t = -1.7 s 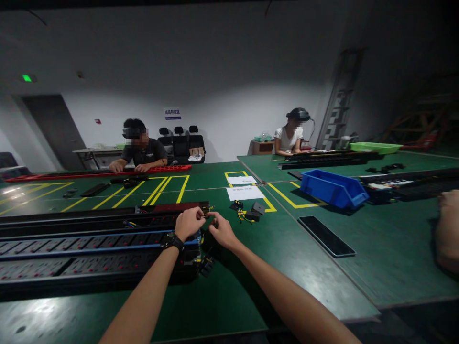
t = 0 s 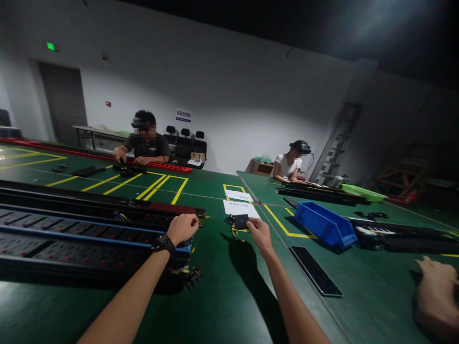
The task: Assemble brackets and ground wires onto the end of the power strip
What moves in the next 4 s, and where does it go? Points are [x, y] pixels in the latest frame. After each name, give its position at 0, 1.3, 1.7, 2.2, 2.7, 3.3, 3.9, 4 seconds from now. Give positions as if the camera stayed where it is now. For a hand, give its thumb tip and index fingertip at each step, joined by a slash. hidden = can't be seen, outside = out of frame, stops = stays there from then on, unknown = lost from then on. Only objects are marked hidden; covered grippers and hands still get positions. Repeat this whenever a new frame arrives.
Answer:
black square cover bracket: [241, 222] [201, 225] [201, 228] [200, 234] [201, 233] hidden hidden hidden
left hand: [197, 223]/[198, 225] [196, 224]/[198, 226] [197, 224]/[197, 227] [193, 223]/[196, 224] [192, 223]/[196, 223] [194, 218]/[196, 215] [187, 234]/[186, 233] [187, 234]/[186, 233]
right hand: [248, 221]/[245, 220] [204, 234]/[202, 227] [202, 234]/[200, 226] [203, 239]/[197, 225] [205, 240]/[198, 225] [259, 224]/[257, 221] [240, 230]/[236, 229] [241, 230]/[237, 229]

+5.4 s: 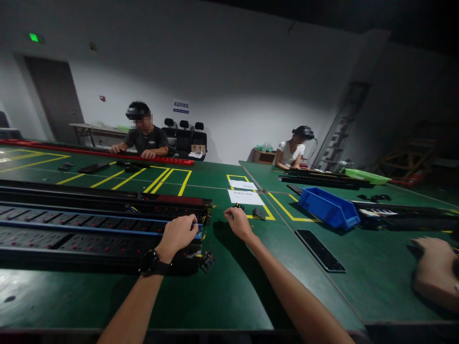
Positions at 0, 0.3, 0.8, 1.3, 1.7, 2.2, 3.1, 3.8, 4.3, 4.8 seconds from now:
black square cover bracket: [259, 213] [259, 213] [259, 213] [259, 213] [259, 213] [259, 213] [259, 213] [257, 211] [258, 213] [243, 224]
black terminal bracket: [239, 207] [239, 207] [239, 207] [238, 208] [237, 208] [231, 202] [217, 207] stops
yellow-green ground wire: [229, 214] [215, 207] [213, 210] [216, 211] [221, 214] stops
right hand: [227, 215]/[224, 215] [216, 207]/[216, 203] [218, 207]/[217, 204] [222, 205]/[220, 204] [239, 211]/[238, 204] [231, 204]/[231, 201] [217, 208]/[218, 207] [257, 208]/[254, 205] [257, 212]/[259, 210] [241, 216]/[238, 213]

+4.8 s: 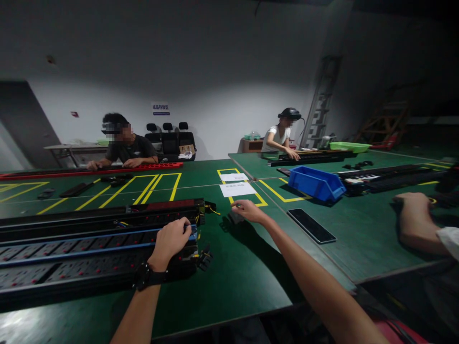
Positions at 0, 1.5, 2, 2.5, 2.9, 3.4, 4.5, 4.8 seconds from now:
black square cover bracket: [236, 217] hidden hidden hidden [227, 224] [213, 242] [205, 234] [204, 238]
left hand: [189, 226]/[189, 228] [196, 226]/[199, 226] [197, 227]/[193, 230] [201, 226]/[197, 237] [201, 229]/[197, 236] stops
right hand: [233, 209]/[230, 207] [208, 220]/[204, 213] [218, 213]/[214, 207] [224, 211]/[224, 209] [225, 225]/[228, 224] [215, 236]/[220, 241] [211, 235]/[207, 233] [214, 240]/[212, 241]

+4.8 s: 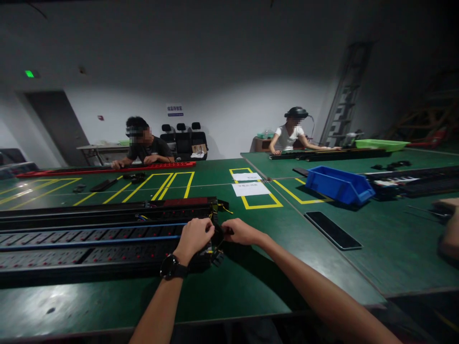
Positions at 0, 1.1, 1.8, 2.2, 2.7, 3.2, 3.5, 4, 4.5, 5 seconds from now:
black square cover bracket: [218, 234] hidden hidden hidden hidden hidden hidden hidden [247, 212] hidden
black terminal bracket: [223, 204] [223, 204] [249, 200] [256, 200] stops
yellow-green ground wire: [229, 210] [229, 210] [229, 210] [221, 208] [220, 209] hidden hidden hidden [239, 211] [239, 211]
right hand: [228, 237]/[225, 238] [231, 223]/[226, 219] [254, 205]/[253, 208] [222, 216]/[221, 216] [226, 213]/[220, 214] [236, 212]/[232, 211] [218, 218]/[214, 218] [217, 217]/[211, 213] [251, 206]/[251, 209] [244, 207]/[244, 205]

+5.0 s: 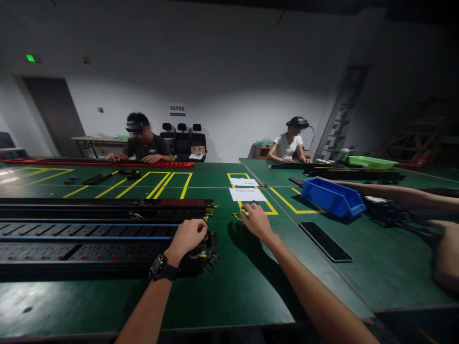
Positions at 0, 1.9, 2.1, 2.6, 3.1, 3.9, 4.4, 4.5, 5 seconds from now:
black terminal bracket: [212, 261] [212, 261] [213, 254] [240, 246] [245, 236] [247, 240] stops
left hand: [205, 228]/[207, 231] [224, 226]/[226, 226] [203, 241]/[207, 244] [207, 250]/[209, 256] [202, 248]/[203, 254] [197, 213]/[197, 216] [190, 222]/[190, 227] stops
right hand: [241, 212]/[241, 210] [245, 217]/[243, 211] [219, 253]/[211, 242] [244, 243]/[242, 244] [252, 236]/[249, 234] [214, 216]/[214, 214] [195, 210]/[197, 212] [203, 212]/[204, 214] [254, 201]/[254, 205]

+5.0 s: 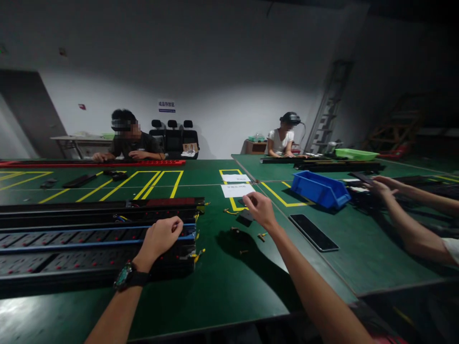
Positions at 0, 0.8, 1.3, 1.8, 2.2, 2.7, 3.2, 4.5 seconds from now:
left hand: [181, 224]/[181, 229] [182, 224]/[181, 229] [182, 224]/[181, 229] [181, 224]/[181, 229] [181, 225]/[181, 230] [182, 225]/[182, 229] [205, 241]/[203, 241] [198, 250]/[196, 252]
right hand: [245, 198]/[245, 202] [261, 205]/[262, 211] [256, 206]/[258, 214] [244, 209]/[243, 211] [233, 227]/[233, 226] [225, 220]/[225, 223] [201, 239]/[206, 237] [207, 251]/[203, 253]

